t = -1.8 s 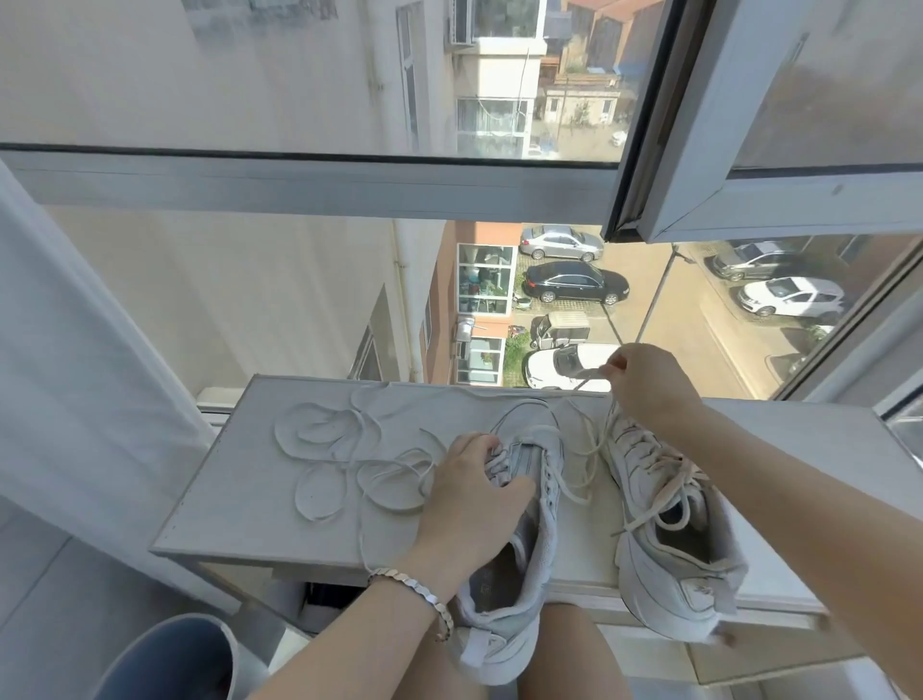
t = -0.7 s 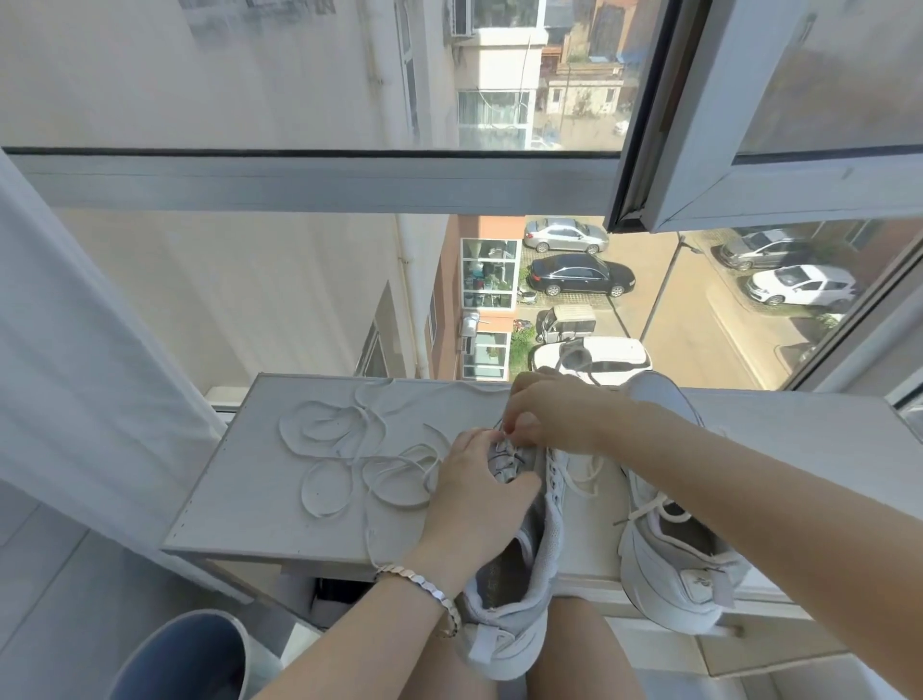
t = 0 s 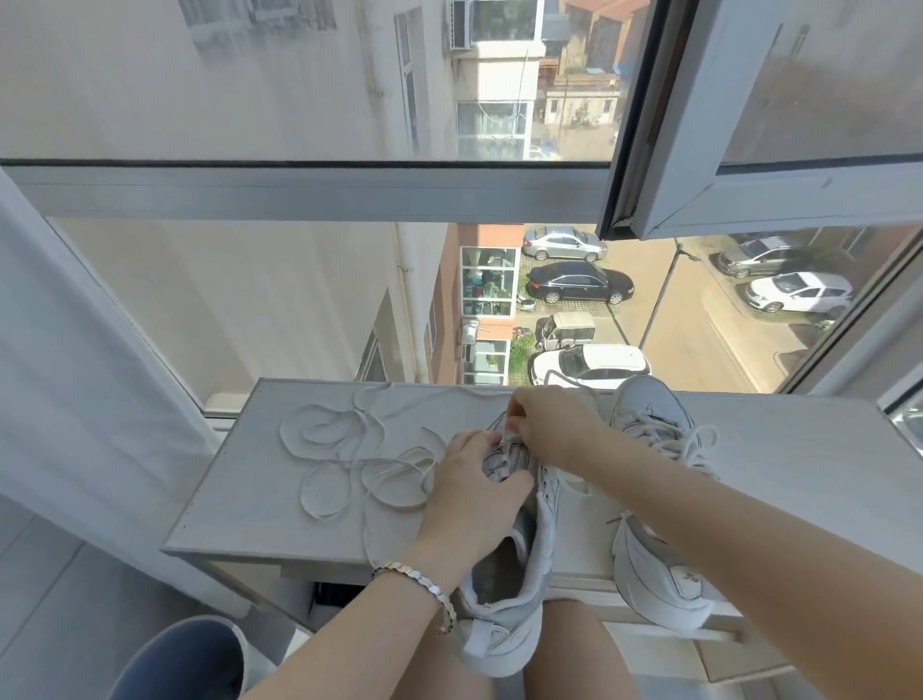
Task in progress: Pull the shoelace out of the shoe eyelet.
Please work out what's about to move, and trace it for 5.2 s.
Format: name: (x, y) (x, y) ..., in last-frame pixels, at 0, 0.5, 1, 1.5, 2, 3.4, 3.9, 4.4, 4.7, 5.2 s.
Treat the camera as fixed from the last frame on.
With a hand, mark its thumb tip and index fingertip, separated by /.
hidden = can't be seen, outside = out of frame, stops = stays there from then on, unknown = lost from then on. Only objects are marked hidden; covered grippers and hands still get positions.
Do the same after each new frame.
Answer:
off-white shoelace: (512, 442) (500, 435) (586, 422) (507, 431) (510, 441) (481, 451) (490, 453) (520, 442) (558, 428) (523, 433)
left hand: (521, 463)/(508, 422) (518, 464)/(511, 422) (512, 453)/(518, 425) (507, 441)/(491, 458) (504, 447)/(493, 453) (474, 437)/(482, 449) (475, 454)/(481, 466) (519, 467)/(514, 425) (512, 462)/(506, 427) (506, 451)/(500, 420)
right hand: (513, 407)/(510, 409) (511, 419)/(528, 421) (517, 415)/(526, 409) (485, 399)/(514, 422) (500, 437)/(496, 436) (472, 451)/(472, 450) (499, 443)/(486, 438) (519, 408)/(512, 419) (545, 373)/(541, 382) (519, 440)/(536, 436)

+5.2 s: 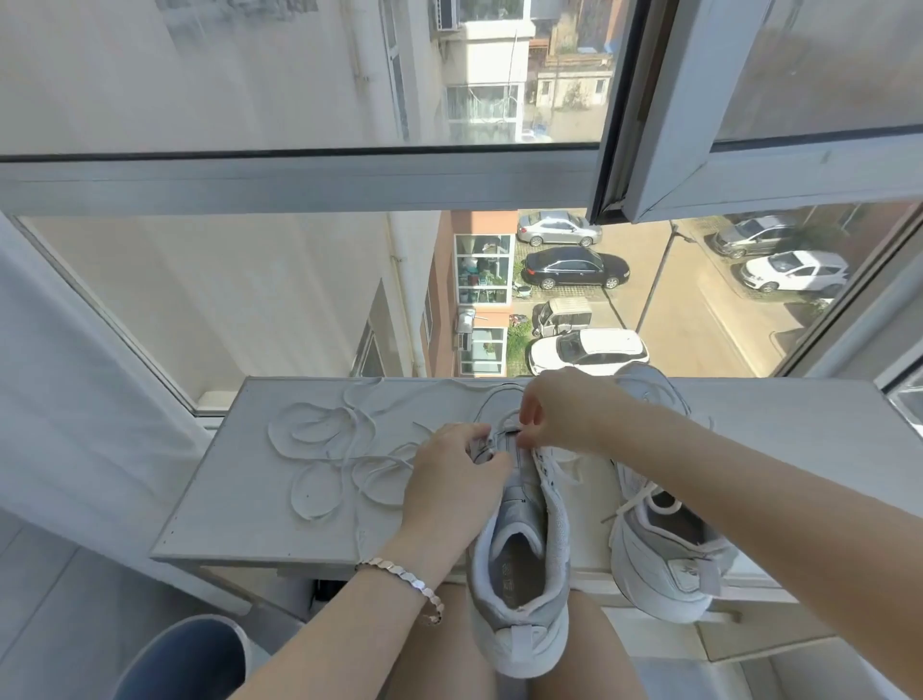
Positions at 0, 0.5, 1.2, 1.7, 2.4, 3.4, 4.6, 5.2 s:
white sneaker: (519, 525) (532, 518) (540, 522) (528, 519) (526, 523) (530, 532) (541, 525) (545, 529)
off-white shoelace: (516, 426) (551, 394) (538, 435) (660, 376) (553, 412) (540, 430) (551, 424) (603, 420)
left hand: (499, 446)/(492, 413) (509, 440)/(507, 402) (521, 440)/(517, 403) (504, 438)/(505, 406) (511, 442)/(512, 404) (527, 448)/(518, 401) (538, 415)/(532, 418) (531, 417)/(531, 419)
right hand: (512, 433)/(530, 429) (579, 359)/(569, 378) (515, 418)/(529, 411) (729, 331)/(750, 331) (538, 393)/(562, 398) (532, 415)/(555, 415) (542, 403)/(536, 408) (620, 353)/(608, 362)

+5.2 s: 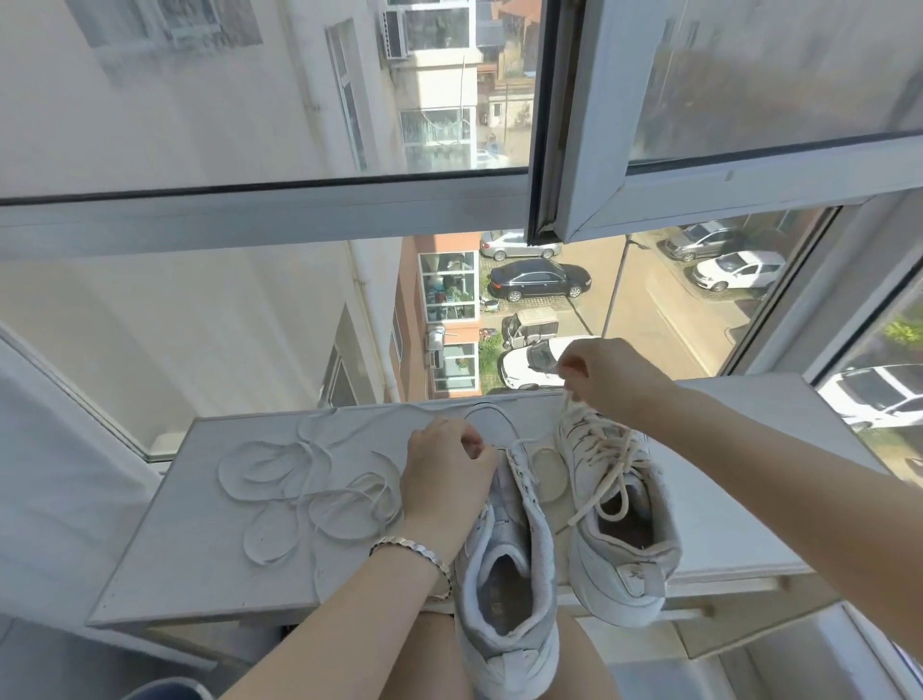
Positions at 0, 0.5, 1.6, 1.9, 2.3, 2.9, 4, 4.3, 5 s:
white sneaker: (505, 548) (488, 553) (484, 552) (486, 555) (487, 548) (449, 543) (474, 544) (474, 545) (474, 530)
off-white shoelace: (555, 433) (512, 452) (504, 454) (528, 411) (498, 427) (482, 437) (512, 407) (516, 431) (486, 417)
left hand: (484, 437)/(485, 438) (512, 482)/(500, 436) (500, 475)/(493, 433) (498, 477)/(493, 435) (497, 470)/(500, 449) (440, 471)/(441, 491) (477, 461)/(470, 490) (479, 465)/(470, 493) (473, 457)/(461, 484)
right hand: (565, 367)/(555, 376) (504, 448)/(498, 439) (496, 433)/(525, 456) (535, 366)/(538, 367) (487, 406)/(481, 393) (469, 393)/(470, 421) (516, 374)/(548, 396) (487, 401)/(503, 419) (474, 384)/(479, 383)

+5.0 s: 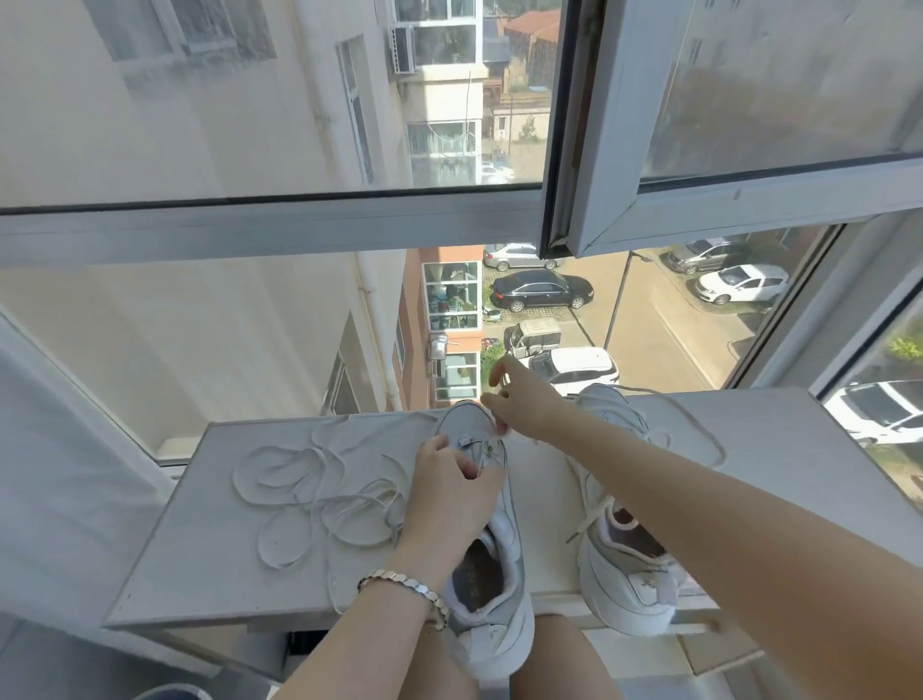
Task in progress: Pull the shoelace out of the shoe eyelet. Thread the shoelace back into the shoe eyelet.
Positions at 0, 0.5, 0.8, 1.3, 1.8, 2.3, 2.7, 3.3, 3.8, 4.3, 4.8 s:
white sneaker: (485, 538) (476, 539) (476, 542) (483, 550) (478, 520) (478, 513) stops
off-white shoelace: (498, 426) (541, 465) (532, 467) (580, 401) (669, 430) (681, 451) (662, 351) (279, 584) outside outside hidden
left hand: (485, 465)/(474, 492) (498, 463)/(505, 438) (497, 465)/(508, 449) (513, 486)/(507, 436) (517, 413)/(528, 390) (512, 419)/(531, 406) (620, 409)/(559, 310) (271, 505)/(297, 525) outside outside (315, 488)/(333, 479)
right hand: (485, 393)/(491, 392) (504, 416)/(512, 442) (502, 412)/(509, 423) (590, 367)/(612, 388) (644, 431)/(651, 419) (645, 430)/(689, 448) (634, 330)/(654, 353) (268, 484)/(294, 492) (134, 689)/(155, 667) (180, 671)/(200, 662) (361, 489)/(360, 481)

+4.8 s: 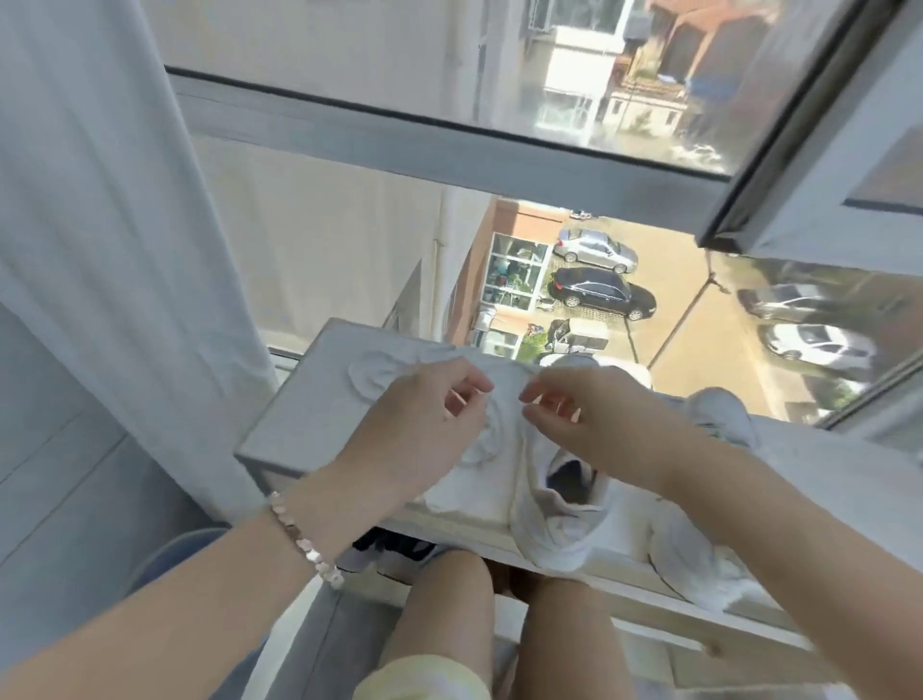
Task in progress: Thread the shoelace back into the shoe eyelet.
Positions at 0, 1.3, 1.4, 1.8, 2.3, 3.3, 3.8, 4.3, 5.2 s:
white sneaker: (707, 498) (707, 498) (707, 498) (704, 499) (701, 500) (681, 500) (693, 515) (680, 508) (683, 511)
off-white shoelace: hidden (734, 457) (724, 456) (725, 467) (716, 466) (732, 456) (739, 460) (701, 465) (727, 468)
left hand: (484, 388)/(500, 385) (672, 355)/(671, 365) (680, 377)/(685, 379) (742, 478)/(722, 463) (703, 471)/(712, 485) (725, 452)/(720, 479) (718, 481)/(694, 470) (611, 359)/(623, 337) (756, 538)/(714, 446)
right hand: (520, 402)/(510, 396) (749, 491)/(757, 487) (743, 487)/(751, 484) (723, 486)/(728, 479) (718, 488)/(724, 480) (765, 446)/(754, 480) (800, 420)/(769, 442) (845, 470)/(859, 508) (742, 462)/(758, 479)

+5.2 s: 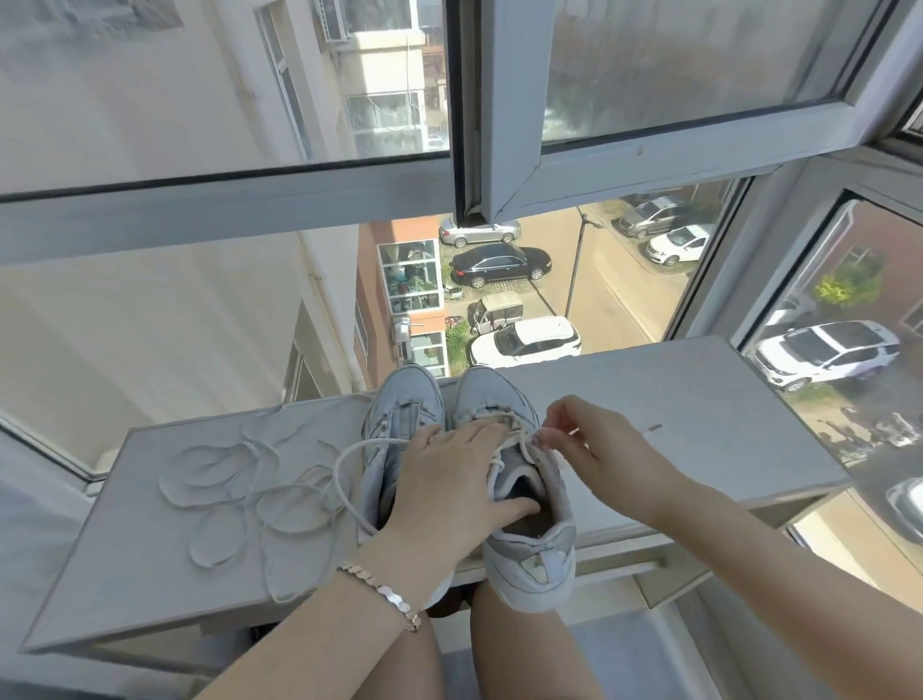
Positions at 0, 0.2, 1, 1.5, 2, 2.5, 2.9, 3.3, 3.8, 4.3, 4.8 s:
off-white shoelace: (519, 440) (519, 435) (527, 445) (525, 447) (525, 450) (502, 451) (501, 438) (491, 449) (510, 431) (483, 455) (512, 425)
left hand: (557, 499)/(517, 418) (545, 496)/(518, 419) (535, 485)/(517, 423) (533, 480)/(520, 413) (532, 478)/(519, 412) (525, 469)/(505, 417) (514, 470)/(495, 441) (522, 473)/(495, 459) (520, 472)/(495, 450) (519, 476)/(477, 478) (520, 471)/(494, 440)
right hand: (536, 425)/(548, 439) (524, 403)/(533, 407) (585, 371)/(635, 388) (546, 450)/(536, 452) (559, 430)/(571, 461) (496, 454)/(484, 446) (530, 394)/(521, 414) (483, 440)/(458, 432) (556, 376)/(553, 378) (460, 454)/(483, 443) (526, 337)/(526, 355)

